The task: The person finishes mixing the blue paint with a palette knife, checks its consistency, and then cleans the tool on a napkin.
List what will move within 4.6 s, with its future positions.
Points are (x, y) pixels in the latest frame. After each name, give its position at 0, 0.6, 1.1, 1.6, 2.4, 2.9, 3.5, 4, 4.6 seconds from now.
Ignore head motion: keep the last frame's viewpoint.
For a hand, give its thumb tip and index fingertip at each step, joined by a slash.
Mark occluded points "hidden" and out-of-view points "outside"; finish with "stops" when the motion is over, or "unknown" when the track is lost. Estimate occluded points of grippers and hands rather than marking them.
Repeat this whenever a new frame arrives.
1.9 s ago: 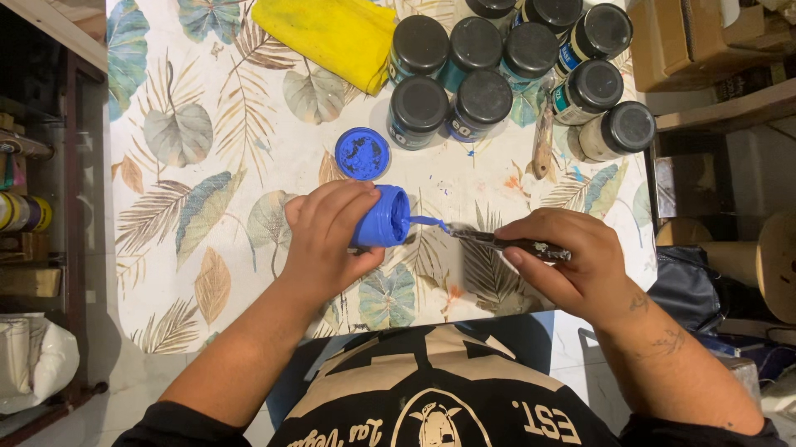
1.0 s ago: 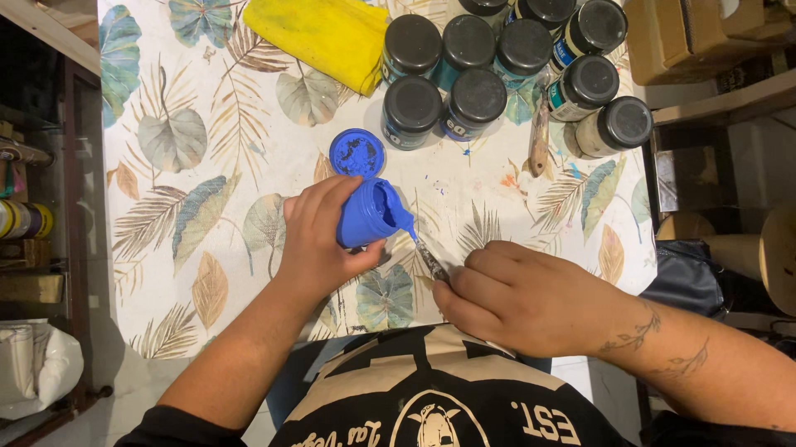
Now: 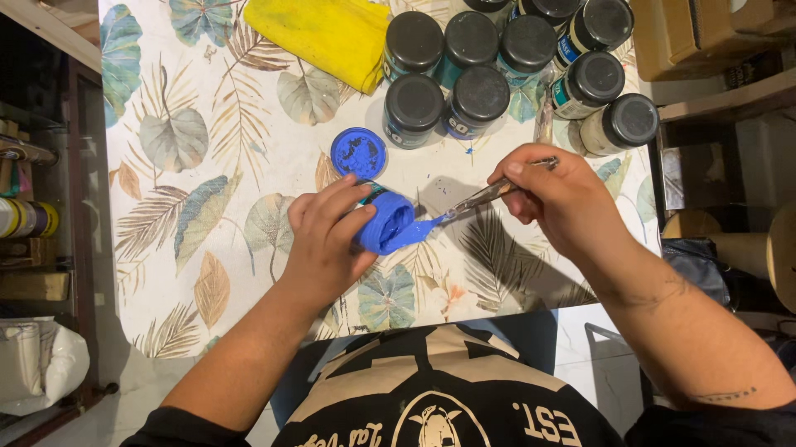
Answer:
open jar of blue paint: (383, 221) (385, 217) (370, 207) (374, 211) (376, 213) (374, 208) (383, 219) (400, 243) (394, 240)
palette knife with dark handle: (470, 204) (464, 243) (439, 255) (474, 242) (451, 230) (480, 238) (439, 249) (448, 253) (442, 250)
left hand: (375, 233)/(376, 204) (376, 230)/(384, 197) (381, 233)/(355, 181) (382, 236)/(360, 185) (383, 236)/(366, 185) (382, 237)/(358, 181) (387, 240)/(374, 191) (400, 263)/(401, 213) (404, 252)/(393, 212)
right hand: (512, 166)/(499, 180) (483, 262)/(471, 247) (463, 290)/(452, 274) (509, 267)/(500, 249) (470, 255)/(460, 245) (523, 269)/(516, 247) (451, 266)/(446, 250) (448, 264)/(452, 262) (457, 279)/(449, 261)

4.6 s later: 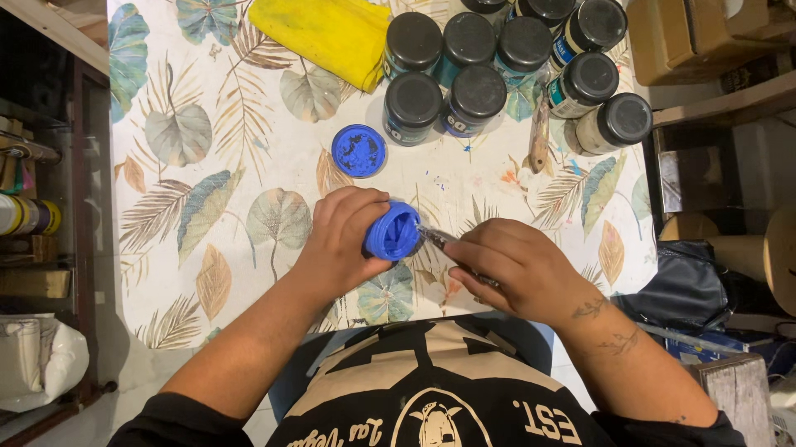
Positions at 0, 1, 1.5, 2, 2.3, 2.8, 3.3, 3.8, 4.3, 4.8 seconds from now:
open jar of blue paint: (392, 232) (400, 237) (403, 241) (402, 235) (404, 231) (395, 217) (396, 223) (413, 226) (419, 224) (414, 215)
palette knife with dark handle: (439, 240) (439, 267) (448, 242) (439, 254) (448, 251) (459, 245) (501, 251) (490, 209) (502, 203) (529, 203)
left hand: (402, 245)/(392, 204) (411, 265)/(404, 204) (410, 274)/(409, 210) (409, 270)/(406, 205) (411, 266)/(405, 198) (408, 253)/(390, 188) (410, 258)/(393, 192) (423, 258)/(413, 192) (429, 252)/(417, 193) (434, 244)/(404, 188)
right hand: (454, 268)/(446, 251) (444, 281)/(441, 265) (451, 249)/(449, 241) (450, 267)/(441, 253) (451, 272)/(446, 250) (465, 270)/(460, 256) (510, 266)/(506, 264) (505, 188)/(500, 197) (511, 182)/(515, 192) (557, 205)/(551, 201)

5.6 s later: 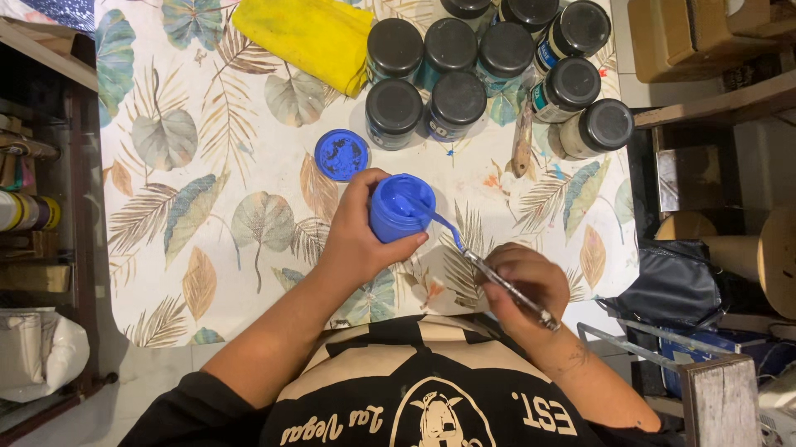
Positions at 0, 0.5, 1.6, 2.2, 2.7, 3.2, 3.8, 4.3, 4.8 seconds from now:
open jar of blue paint: (400, 209) (407, 226) (405, 219) (393, 229) (380, 224) (374, 214) (384, 218) (375, 215) (376, 231)
palette knife with dark handle: (475, 261) (486, 230) (472, 233) (471, 227) (470, 235) (478, 234) (469, 250) (510, 251) (493, 222)
left hand: (425, 238)/(384, 181) (416, 264)/(404, 195) (408, 258)/(386, 194) (368, 250)/(389, 198) (341, 210)/(381, 200) (337, 222)/(357, 189) (405, 250)/(371, 183) (396, 240)/(357, 188) (397, 256)/(360, 205)
right hand: (479, 285)/(497, 277) (513, 245)/(515, 235) (488, 254)/(496, 242) (495, 246)/(497, 231) (495, 252)/(500, 237) (504, 254)/(507, 240) (480, 273)/(487, 259) (529, 263)/(530, 248) (526, 209)/(523, 217)

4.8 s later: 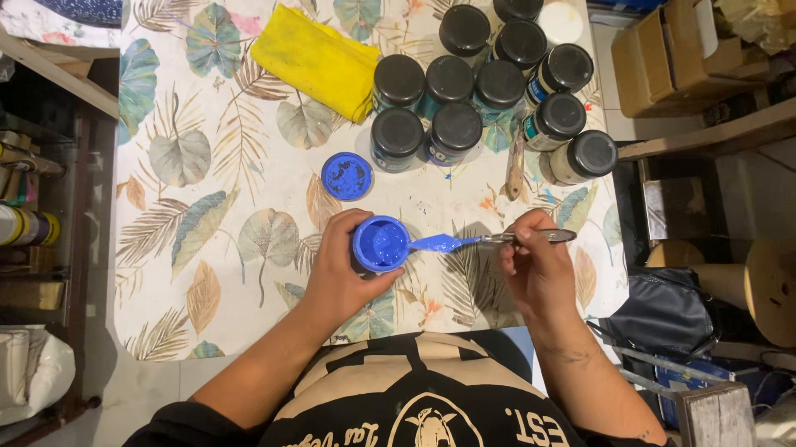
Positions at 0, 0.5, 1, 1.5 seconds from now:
palette knife with dark handle: (490, 240) (466, 231) (378, 209) (356, 192)
left hand: (400, 271)/(365, 221) (391, 283)/(362, 219) (382, 234)/(372, 214) (371, 218)/(351, 214)
right hand: (521, 227)/(519, 235) (487, 216)/(483, 213) (352, 222)/(363, 204) (390, 195)/(393, 183)

